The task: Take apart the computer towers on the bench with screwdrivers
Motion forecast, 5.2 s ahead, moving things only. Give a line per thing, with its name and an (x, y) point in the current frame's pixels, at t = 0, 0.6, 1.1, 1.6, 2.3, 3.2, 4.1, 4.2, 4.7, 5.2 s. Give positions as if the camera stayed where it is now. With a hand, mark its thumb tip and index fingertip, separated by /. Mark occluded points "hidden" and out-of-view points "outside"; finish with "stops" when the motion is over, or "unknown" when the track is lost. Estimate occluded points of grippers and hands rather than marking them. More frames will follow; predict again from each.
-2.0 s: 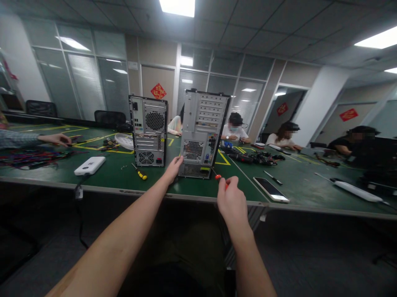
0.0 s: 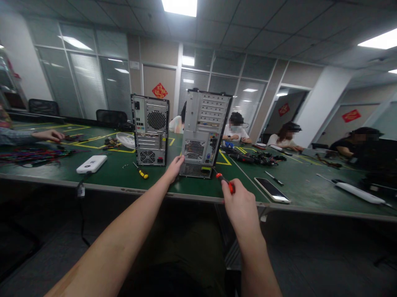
left hand: (184, 155)/(186, 158) (188, 159)/(186, 158) (190, 165)/(186, 159) (190, 164)/(186, 160) (189, 164)/(185, 161) stops
right hand: (224, 183)/(225, 189) (220, 189)/(223, 190) (220, 186)/(223, 186) (222, 186)/(223, 178) (226, 186)/(223, 180) (219, 181)/(220, 181) (222, 185)/(217, 176) (221, 184)/(218, 175) (224, 185)/(219, 176) (221, 184)/(221, 180)

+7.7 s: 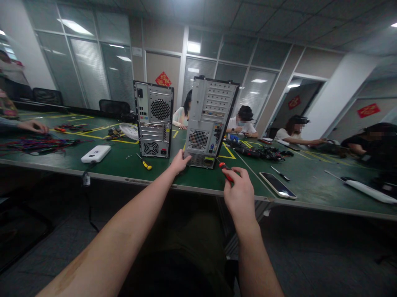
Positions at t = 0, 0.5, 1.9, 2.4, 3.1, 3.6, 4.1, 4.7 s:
right hand: (229, 178)/(222, 171) (226, 177)/(222, 169) (224, 176)/(223, 168) (221, 175)/(226, 170) (222, 174)/(226, 170) (224, 177)/(221, 170) (229, 180)/(223, 172) (227, 179)/(221, 173)

